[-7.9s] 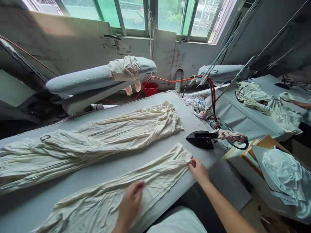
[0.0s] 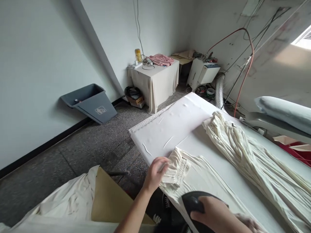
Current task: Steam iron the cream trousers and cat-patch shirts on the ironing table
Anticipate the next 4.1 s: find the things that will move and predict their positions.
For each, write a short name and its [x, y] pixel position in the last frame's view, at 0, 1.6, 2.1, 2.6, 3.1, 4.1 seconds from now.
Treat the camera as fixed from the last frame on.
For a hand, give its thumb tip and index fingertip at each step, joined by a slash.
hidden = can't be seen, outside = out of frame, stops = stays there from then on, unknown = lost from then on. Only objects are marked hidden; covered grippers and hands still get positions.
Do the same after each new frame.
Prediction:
black steam iron: [202, 208] hidden hidden outside stops
cream trousers: [258, 162] [258, 162] [258, 162] [234, 174] [234, 173] [236, 172]

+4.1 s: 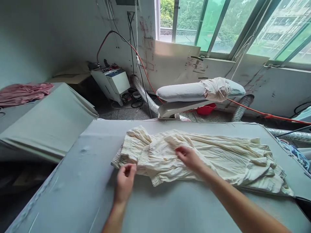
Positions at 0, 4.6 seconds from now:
cream trousers: [190, 159] outside
right hand: [178, 148]/[175, 147] outside

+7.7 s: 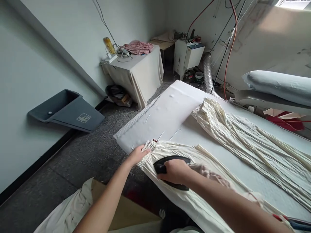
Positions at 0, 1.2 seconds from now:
cream trousers: [199, 184] [262, 231]
left hand: [152, 149]/[151, 148] [192, 187]/[193, 190]

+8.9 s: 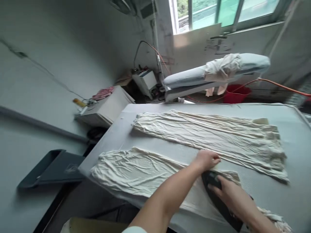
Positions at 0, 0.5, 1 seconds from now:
black steam iron: [223, 196] [179, 175] [124, 161]
cream trousers: [163, 181] [150, 178] [123, 180]
left hand: [214, 159]/[215, 158] [132, 147]/[135, 147] [93, 165]/[98, 168]
right hand: [214, 182]/[218, 185] [171, 175]/[177, 177] [114, 165]/[123, 163]

